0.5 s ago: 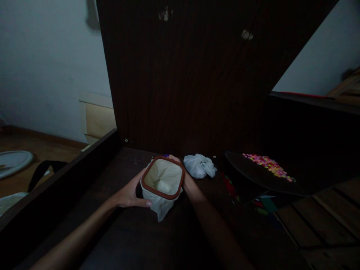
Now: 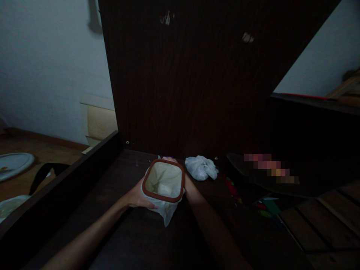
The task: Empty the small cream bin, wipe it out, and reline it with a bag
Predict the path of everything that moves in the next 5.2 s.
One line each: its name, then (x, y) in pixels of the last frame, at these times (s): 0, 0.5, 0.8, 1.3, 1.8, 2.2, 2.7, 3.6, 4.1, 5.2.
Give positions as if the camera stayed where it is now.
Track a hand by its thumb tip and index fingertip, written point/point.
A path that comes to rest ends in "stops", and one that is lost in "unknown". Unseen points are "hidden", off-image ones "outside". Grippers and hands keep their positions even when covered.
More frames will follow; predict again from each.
small cream bin with white bag liner: (163, 191) (158, 188) (144, 171) (140, 154) stops
brown square bin rim ring: (164, 181) (158, 179) (143, 160) (140, 143) stops
left hand: (157, 209)/(162, 171) (152, 205)/(155, 174) (143, 182)/(141, 160) (143, 159)/(134, 140) (140, 158)/(128, 138) (131, 163)/(116, 144) (163, 196)/(167, 187) (160, 203)/(167, 185) stops

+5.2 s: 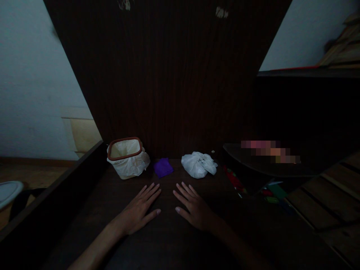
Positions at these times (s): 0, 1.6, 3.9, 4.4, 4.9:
small cream bin with white bag liner: (128, 158) (128, 158) (128, 158) (130, 161) (135, 165)
brown square bin rim ring: (125, 149) (125, 149) (125, 149) (125, 149) (132, 154)

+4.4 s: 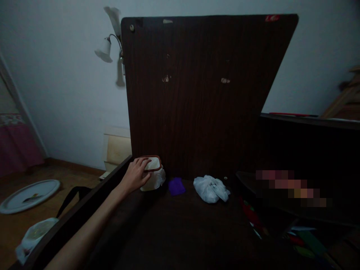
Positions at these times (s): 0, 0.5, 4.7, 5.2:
small cream bin with white bag liner: (151, 175) (154, 179) (159, 203) (160, 206)
brown square bin rim ring: (149, 164) (153, 169) (161, 185) (160, 184)
left hand: (150, 171)/(152, 162) (148, 181)/(153, 178) unknown

